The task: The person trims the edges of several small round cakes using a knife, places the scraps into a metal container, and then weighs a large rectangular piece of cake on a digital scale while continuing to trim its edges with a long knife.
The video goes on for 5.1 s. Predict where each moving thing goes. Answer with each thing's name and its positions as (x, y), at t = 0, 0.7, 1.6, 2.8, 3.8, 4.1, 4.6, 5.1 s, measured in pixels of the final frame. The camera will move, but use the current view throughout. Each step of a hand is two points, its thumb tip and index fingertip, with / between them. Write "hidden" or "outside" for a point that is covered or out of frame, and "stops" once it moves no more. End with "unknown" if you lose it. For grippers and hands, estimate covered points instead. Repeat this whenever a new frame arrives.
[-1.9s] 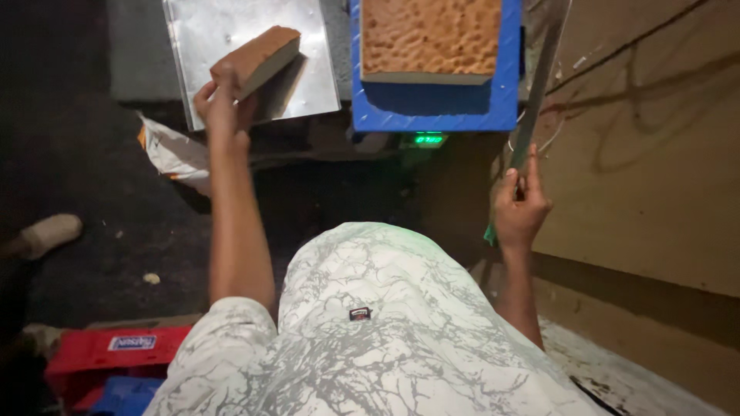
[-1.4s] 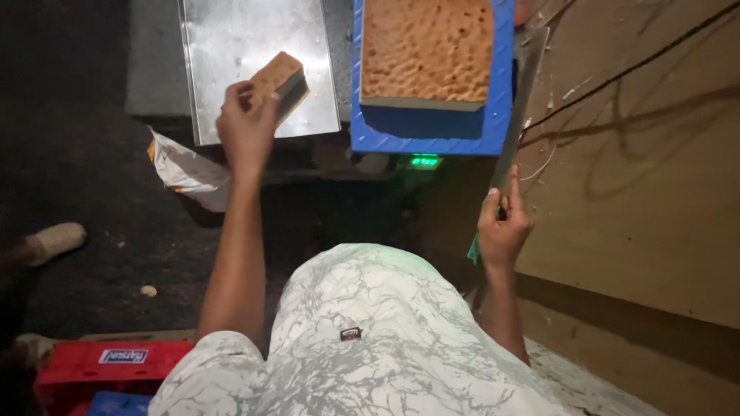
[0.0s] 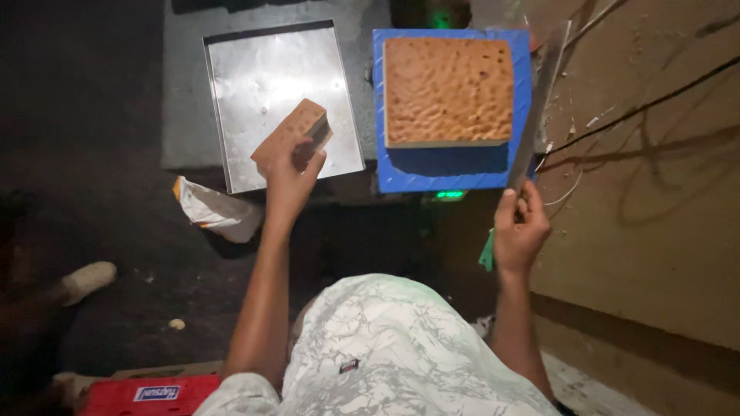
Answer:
long knife with green handle: (530, 136) (437, 138) (400, 126) (383, 116) (381, 105) (377, 116) stops
small oblong cake piece: (291, 138) (271, 118) stops
left hand: (324, 156)/(311, 145) (336, 145)/(334, 139) (376, 115)/(372, 75) (379, 120)/(381, 66) (376, 119)/(378, 69) (374, 118)/(376, 70) (373, 118)/(373, 70) (372, 126)/(376, 71)
right hand: (508, 193)/(517, 177) (429, 192)/(442, 178) (403, 168)/(409, 153) (381, 157)/(389, 141) (380, 147)/(388, 134) (376, 151)/(381, 139) (378, 151)/(387, 133) (381, 157)/(389, 141)

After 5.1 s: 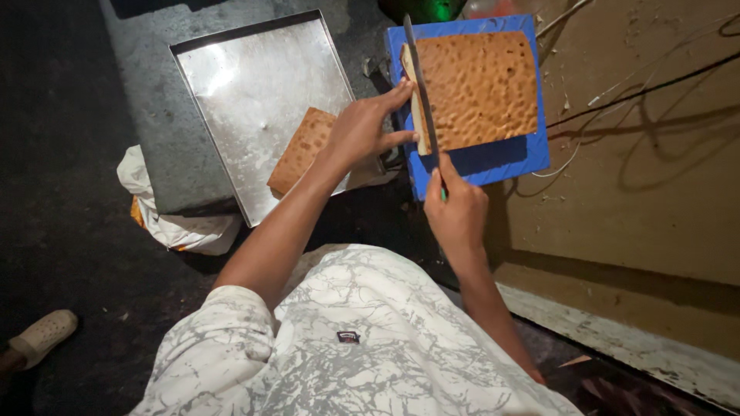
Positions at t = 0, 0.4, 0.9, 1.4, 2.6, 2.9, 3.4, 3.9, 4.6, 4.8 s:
long knife with green handle: (430, 128) (427, 125) (433, 161) (427, 132) (427, 153) (424, 155) (422, 135) (423, 162) (487, 142) (558, 152)
left hand: (415, 139)/(412, 81) (411, 138)/(413, 81) (411, 142)/(409, 87) (412, 137)/(411, 83) (460, 103)/(462, 85) (463, 107)/(462, 86) (463, 103)/(464, 83) (454, 77)/(456, 47) (421, 112)/(399, 91) (459, 124)/(428, 96)
right hand: (437, 174)/(441, 156) (433, 174)/(439, 156) (437, 195)/(444, 178) (432, 178)/(438, 163) (425, 190)/(428, 174) (425, 190)/(428, 173) (423, 178)/(426, 173) (424, 199)/(430, 184) (472, 190)/(483, 174) (527, 196)/(534, 178)

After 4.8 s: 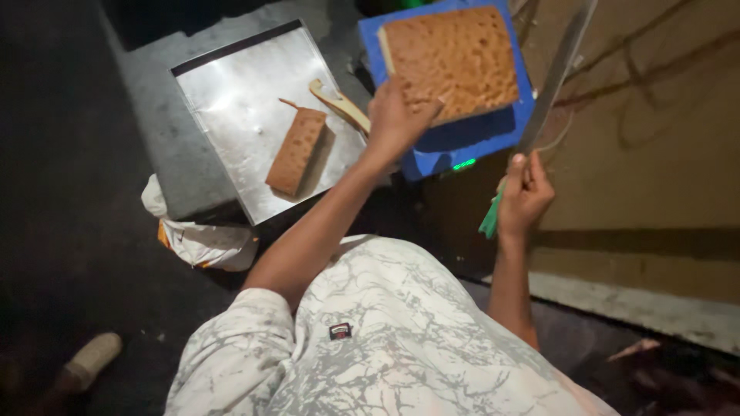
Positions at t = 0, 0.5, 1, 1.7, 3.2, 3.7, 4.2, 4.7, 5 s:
long knife with green handle: (540, 113) (570, 158) (572, 147) (512, 148) (529, 71) (526, 69) (526, 65) (524, 70) (522, 82)
large rectangular cake slab: (450, 64) (454, 73) (454, 73) (468, 64) (455, 78) stops
left hand: (437, 101)/(405, 79) (381, 69)/(318, 57) (357, 80)/(301, 77) (460, 59)/(448, 64) (517, 101)/(497, 42) stops
right hand: (515, 162)/(521, 144) (544, 196)/(551, 184) (551, 190)/(556, 176) (514, 178)/(515, 161) (532, 110)/(534, 88) (530, 103)/(530, 82) (530, 100)/(532, 78) (530, 105)/(529, 82) (531, 120)/(531, 98)

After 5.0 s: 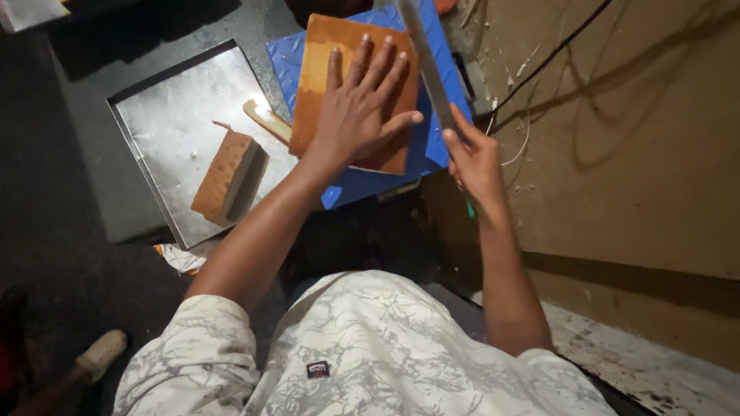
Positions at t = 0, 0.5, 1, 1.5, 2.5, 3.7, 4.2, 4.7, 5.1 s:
long knife with green handle: (437, 96) (431, 114) (429, 158) (432, 151) (422, 138) (412, 151) (412, 168) (413, 192) (408, 194)
left hand: (422, 121)/(403, 55) (421, 123)/(403, 56) (407, 166)/(397, 101) (406, 185)/(397, 109) (401, 194)/(397, 111) (381, 193)/(369, 116) (376, 182)/(364, 113) stops
right hand: (447, 140)/(452, 112) (441, 156)/(446, 128) (440, 192)/(443, 164) (436, 189)/(443, 160) (425, 187)/(433, 159) (412, 201)/(423, 174) (414, 215)/(426, 187) (413, 230)/(425, 202) (406, 232)/(418, 204)

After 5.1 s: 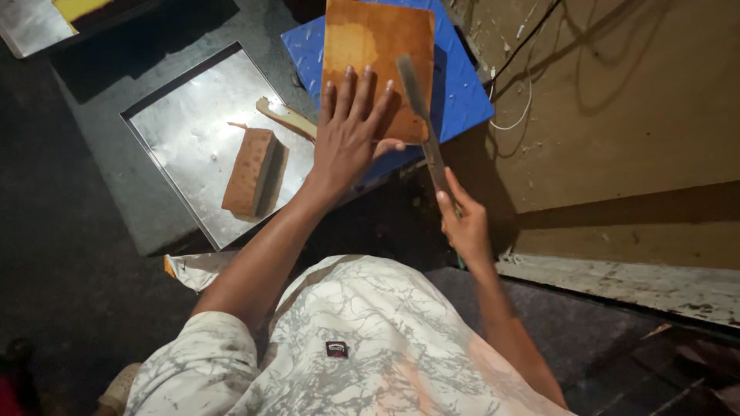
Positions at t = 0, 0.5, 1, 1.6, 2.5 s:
long knife with green handle: (434, 156) (417, 141) (410, 141) (400, 142) (391, 142)
left hand: (405, 146)/(388, 81) (401, 143)/(385, 77) (328, 107)/(314, 74) stops
right hand: (438, 191)/(444, 165) (425, 183)/(431, 156) (415, 182)/(424, 155) (408, 184)/(417, 157) (394, 182)/(403, 153)

